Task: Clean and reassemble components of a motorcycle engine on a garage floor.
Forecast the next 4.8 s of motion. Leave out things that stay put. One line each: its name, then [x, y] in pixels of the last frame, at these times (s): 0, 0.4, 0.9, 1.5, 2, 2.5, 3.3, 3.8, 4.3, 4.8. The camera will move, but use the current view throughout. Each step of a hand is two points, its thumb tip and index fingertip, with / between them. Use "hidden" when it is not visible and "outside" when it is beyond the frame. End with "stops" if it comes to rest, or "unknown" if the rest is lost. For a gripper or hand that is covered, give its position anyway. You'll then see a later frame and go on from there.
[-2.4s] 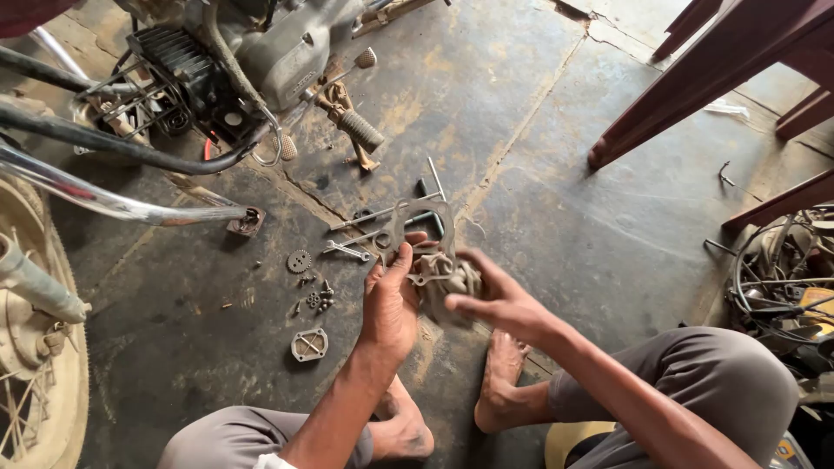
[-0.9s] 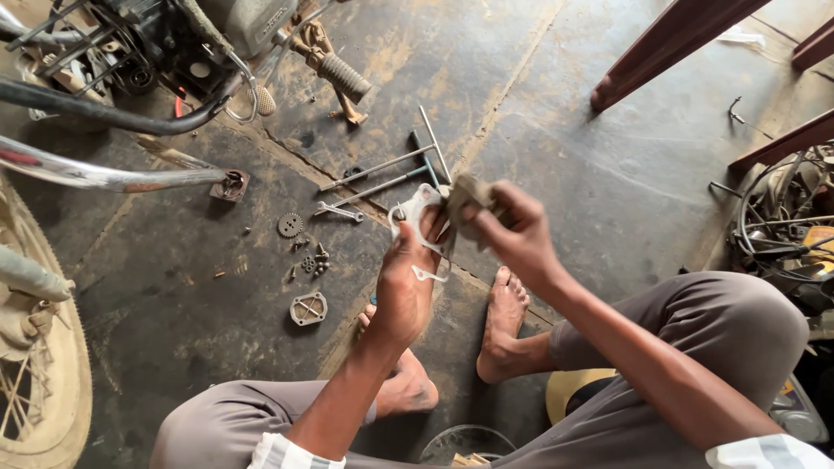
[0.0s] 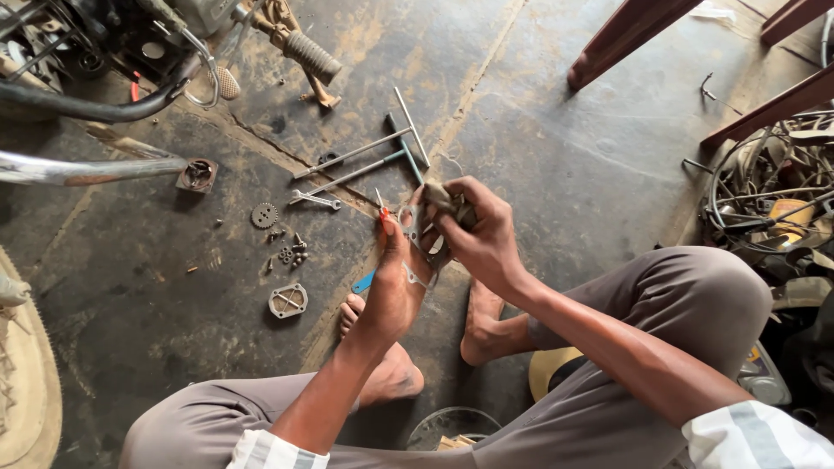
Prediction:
thin metal gasket: [418, 248] [410, 250] [396, 229] [419, 266] [407, 248] [413, 280] [393, 225] [394, 228] [406, 224] [370, 229]
dirty grey-beige rag: [446, 206] [426, 204] [413, 256] [422, 216] [432, 233] [410, 227] [390, 255] [403, 283] [400, 259] [391, 264]
left hand: [391, 224]/[429, 186] [372, 224]/[423, 194] [345, 214]/[401, 179] [394, 226]/[434, 206] [353, 219]/[409, 179] [363, 222]/[413, 181] [319, 201]/[426, 185] [333, 196]/[421, 184] [349, 209]/[433, 193] [304, 191]/[395, 178]
right hand: [440, 215]/[439, 197] [427, 204]/[433, 191] [401, 282]/[396, 263] [412, 229]/[419, 203] [431, 220]/[424, 198] [402, 245]/[401, 217] [397, 284]/[371, 259] [407, 280]/[383, 255] [403, 265]/[391, 240] [399, 301]/[377, 291]

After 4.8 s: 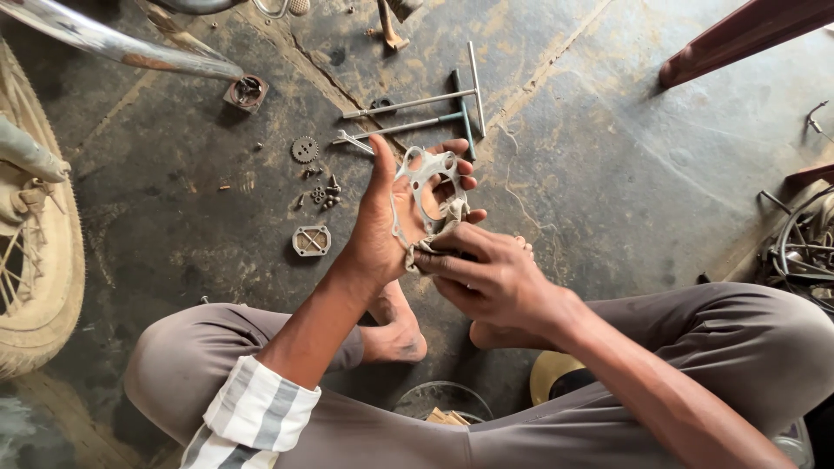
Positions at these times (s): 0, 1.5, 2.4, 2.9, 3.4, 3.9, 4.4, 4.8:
thin metal gasket: [425, 195] hidden [419, 194] [409, 182] [400, 180] [448, 217] [433, 186] [432, 189]
dirty grey-beige rag: [438, 237] [444, 167] [455, 171] [440, 206] [436, 246] [480, 199] [452, 230] [457, 235]
left hand: [366, 141]/[461, 145] [405, 161]/[465, 167] [401, 164]/[446, 139] [365, 150]/[425, 127] [355, 148]/[417, 116] [425, 175]/[492, 168] [379, 151]/[470, 151] [443, 176]/[483, 148]
right hand: [437, 276]/[418, 262] [434, 236]/[420, 186] [465, 225]/[443, 181] [448, 257]/[422, 225] [487, 220]/[476, 200] [473, 201]/[474, 175] [434, 275]/[425, 253] [503, 182]/[496, 166]

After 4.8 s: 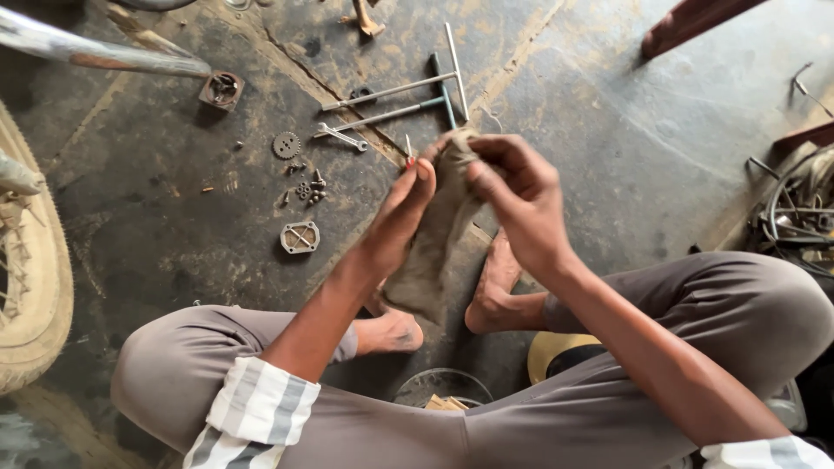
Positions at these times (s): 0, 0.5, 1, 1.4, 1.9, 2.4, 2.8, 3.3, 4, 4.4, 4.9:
thin metal gasket: [407, 180] [407, 183] [408, 186] [413, 208] [384, 186] [406, 209] [396, 186] [403, 179] [405, 180] [432, 161] [418, 174]
dirty grey-beige rag: [437, 224] [443, 217] [420, 225] [451, 221] [425, 236] [427, 182] [436, 172] [414, 239] [431, 230] [472, 198] [494, 146]
left hand: [415, 165]/[457, 136] [396, 172]/[466, 162] [357, 143]/[440, 137] [376, 150]/[443, 137] [315, 133]/[400, 123] [392, 154]/[453, 156] [369, 143]/[424, 127] [369, 141]/[427, 117] [373, 174]/[414, 137] [393, 142]/[410, 122] [403, 146]/[422, 108]
right hand: [478, 168]/[471, 153] [430, 228]/[428, 192] [424, 276]/[405, 259] [463, 202]/[456, 186] [426, 248]/[406, 225] [428, 219]/[417, 178] [446, 203]/[428, 167] [431, 250]/[414, 223] [412, 260]/[420, 202] [482, 168]/[473, 157] [507, 145]/[500, 123]

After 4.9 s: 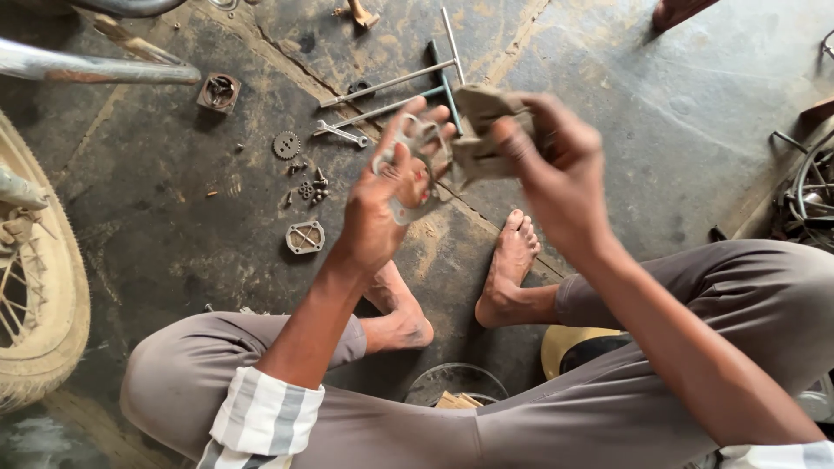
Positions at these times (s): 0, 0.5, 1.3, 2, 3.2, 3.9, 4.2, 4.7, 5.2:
thin metal gasket: [412, 167] [408, 190] [409, 179] [370, 184] [388, 174] [396, 176] [390, 162] [380, 158] [372, 158]
dirty grey-beige rag: [489, 133] [454, 174] [435, 172] [436, 188] [490, 209] [468, 146] [470, 169] [454, 162] [450, 172]
left hand: [394, 139]/[413, 97] [377, 147]/[427, 118] [371, 145]/[441, 127] [306, 132]/[401, 109] [361, 128]/[393, 92] [349, 133]/[403, 97] [347, 123]/[389, 88] [333, 127]/[375, 86] [318, 135]/[349, 86]
right hand: [502, 132]/[494, 108] [443, 230]/[418, 197] [440, 226]/[406, 178] [449, 250]/[399, 227] [476, 177]/[464, 156] [452, 185]/[442, 151] [472, 166]/[456, 121] [450, 188]/[427, 144] [436, 210]/[421, 165]

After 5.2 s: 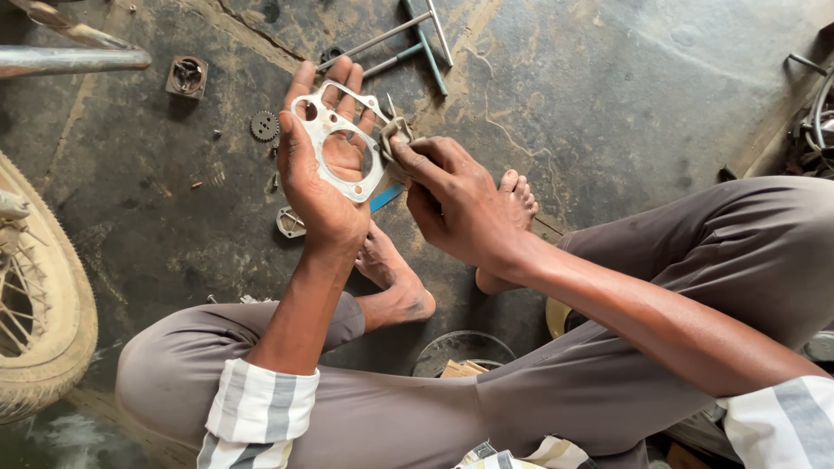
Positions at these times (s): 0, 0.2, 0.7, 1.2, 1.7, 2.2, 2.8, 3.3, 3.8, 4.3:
thin metal gasket: [341, 138] [343, 137] [360, 138] [370, 151] [350, 160] [331, 169] [323, 193] [369, 198] [392, 119] [347, 157]
dirty grey-beige rag: [397, 141] [380, 173] [405, 151] [382, 209] [426, 205] [371, 238] [430, 200] [488, 191] stops
left hand: [278, 119]/[308, 63] [279, 119]/[301, 62] [317, 118]/[330, 60] [291, 129]/[357, 73] [343, 148]/[408, 92] [237, 138]/[312, 75] [217, 164]/[340, 92] [312, 144]/[342, 107] [368, 161]/[355, 128] [320, 202]/[323, 174]
right hand: [415, 187]/[392, 141] [406, 219]/[373, 177] [431, 172]/[412, 136] [398, 231]/[371, 194] [397, 150]/[390, 123] [396, 259]/[384, 249] [451, 205]/[444, 184] [379, 237]/[371, 188] [444, 137]/[424, 142] [425, 138]/[418, 134]

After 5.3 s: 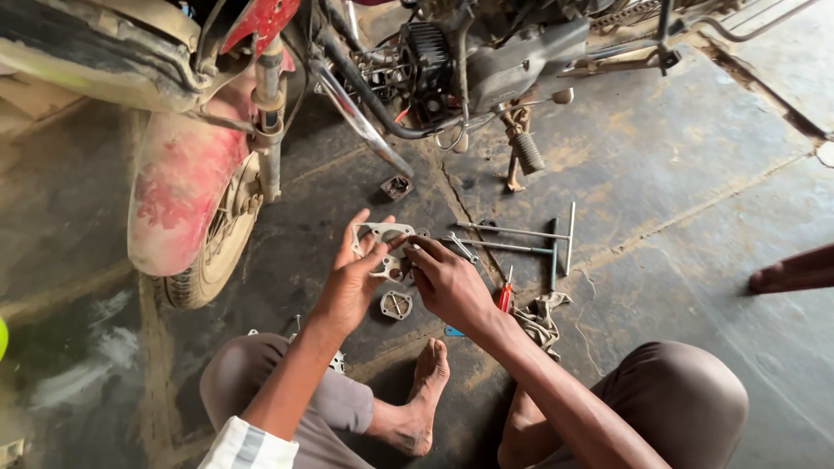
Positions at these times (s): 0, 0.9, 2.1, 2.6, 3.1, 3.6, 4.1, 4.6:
thin metal gasket: [386, 250] [428, 266] hidden hidden hidden hidden hidden hidden
left hand: [378, 242]/[366, 209] [449, 289]/[445, 232] [410, 233]/[418, 247] [430, 248]/[438, 270] [495, 288]/[498, 301] [389, 274]/[398, 276] [363, 148]/[357, 150] [387, 164]/[369, 136]
right hand: [416, 273]/[405, 250] [443, 250]/[446, 221] [429, 277]/[424, 258] [476, 227]/[461, 223] [490, 225]/[473, 229] [493, 184]/[466, 164] [447, 163]/[459, 163] [449, 142]/[448, 132]

